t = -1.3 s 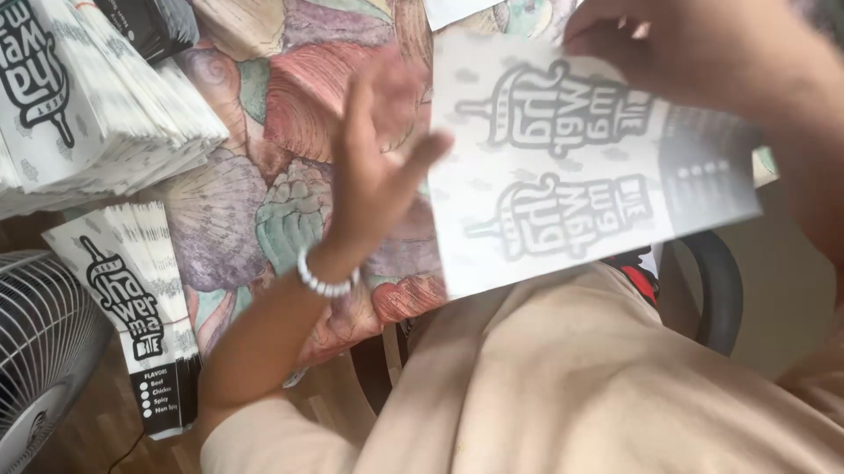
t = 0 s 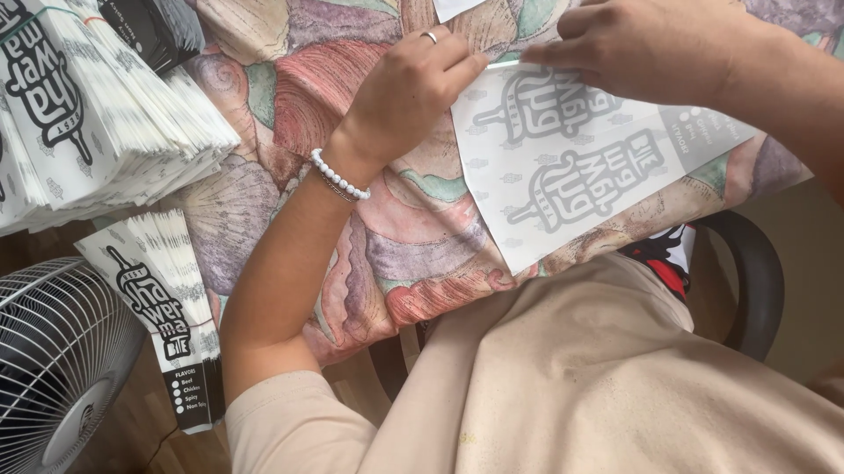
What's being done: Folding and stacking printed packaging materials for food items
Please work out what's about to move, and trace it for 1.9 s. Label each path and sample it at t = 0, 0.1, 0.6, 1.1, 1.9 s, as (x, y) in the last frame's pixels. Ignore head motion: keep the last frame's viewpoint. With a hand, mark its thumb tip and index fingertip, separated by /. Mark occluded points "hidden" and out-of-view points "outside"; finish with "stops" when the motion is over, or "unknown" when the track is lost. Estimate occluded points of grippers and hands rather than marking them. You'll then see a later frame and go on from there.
left hand: (469, 62)/(481, 64) (476, 70)/(488, 63) (478, 69)/(481, 67) (478, 105)/(503, 61) (474, 114)/(509, 63)
right hand: (589, 60)/(532, 54) (602, 50)/(526, 60) (597, 49)/(515, 65) (593, 53)/(508, 64) (714, 36)/(622, 40)

